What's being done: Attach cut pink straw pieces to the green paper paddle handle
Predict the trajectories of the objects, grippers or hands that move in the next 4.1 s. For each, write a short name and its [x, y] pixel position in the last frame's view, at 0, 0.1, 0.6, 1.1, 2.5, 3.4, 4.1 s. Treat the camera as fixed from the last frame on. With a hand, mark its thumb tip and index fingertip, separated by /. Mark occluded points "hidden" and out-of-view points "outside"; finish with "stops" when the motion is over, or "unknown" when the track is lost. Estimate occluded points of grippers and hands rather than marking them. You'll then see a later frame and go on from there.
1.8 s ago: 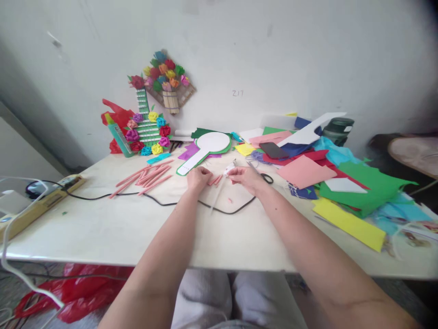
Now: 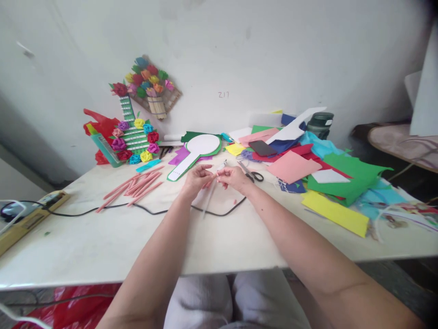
small pink straw scrap: [218, 174] [218, 174] [255, 156] hidden hidden hidden hidden
small pink straw scrap: [235, 202] [235, 202] [235, 202] [235, 202] hidden [217, 176] hidden
left hand: [217, 175]/[213, 168] [218, 176]/[214, 168] [210, 182]/[210, 181] [209, 187]/[208, 187] [213, 180]/[210, 182] [216, 179]/[214, 181] [188, 164]/[190, 165]
right hand: [217, 180]/[216, 177] [217, 179]/[217, 178] [254, 160]/[252, 157] [243, 170]/[243, 172] [221, 203]/[218, 206] [216, 180]/[212, 176] [251, 157]/[248, 156]

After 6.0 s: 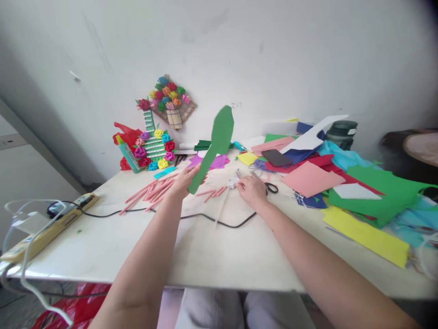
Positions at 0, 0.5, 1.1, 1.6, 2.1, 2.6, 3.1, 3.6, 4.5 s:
green and white paper paddle: [216, 144] [227, 147] [239, 150] [230, 144] [196, 142] [193, 140] [191, 147] [187, 153] [168, 176]
left hand: [202, 165]/[205, 168] [209, 171]/[225, 173] [212, 173]/[229, 178] [218, 189]/[221, 189] [202, 173]/[207, 173] [198, 169]/[209, 170] [192, 167]/[212, 167] [196, 169]/[198, 169] [192, 176]/[192, 179]
right hand: [238, 183]/[238, 186] [230, 175]/[227, 185] [224, 179]/[229, 182] [221, 176]/[225, 178] [224, 174]/[224, 178] [212, 182]/[212, 187] [209, 187]/[214, 190] [211, 185]/[213, 192] [245, 188]/[243, 179]

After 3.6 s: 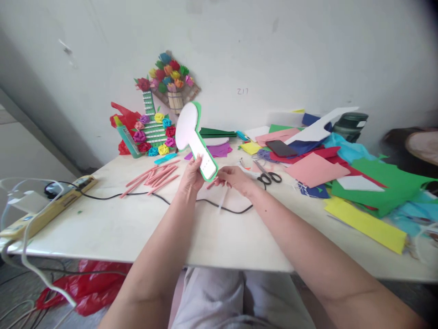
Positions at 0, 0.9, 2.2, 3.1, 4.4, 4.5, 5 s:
green and white paper paddle: [192, 137] [171, 161] [189, 151] [186, 141] [192, 148] [192, 149] [195, 156]
white hot glue gun: [240, 169] [239, 170] [250, 160] [232, 165] [227, 172] [227, 172] [223, 171]
left hand: [201, 155]/[203, 154] [196, 162]/[195, 165] [217, 155]/[217, 157] [202, 165]/[201, 163] [204, 168]/[200, 163] [204, 168]/[200, 164] [206, 172]/[198, 170]
right hand: [216, 171]/[217, 179] [248, 177]/[246, 168] [238, 159]/[237, 159] [229, 171]/[231, 176] [228, 182]/[232, 182] [227, 182]/[231, 182] [224, 180]/[226, 177]

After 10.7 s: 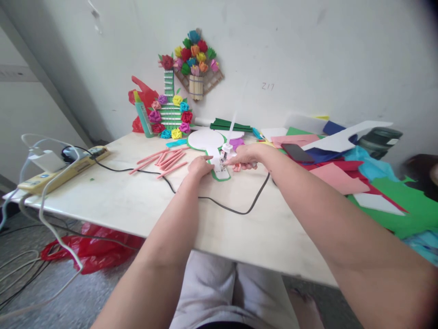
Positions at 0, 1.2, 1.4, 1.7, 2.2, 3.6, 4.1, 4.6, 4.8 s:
left hand: [213, 167]/[212, 159] [217, 177]/[216, 165] stops

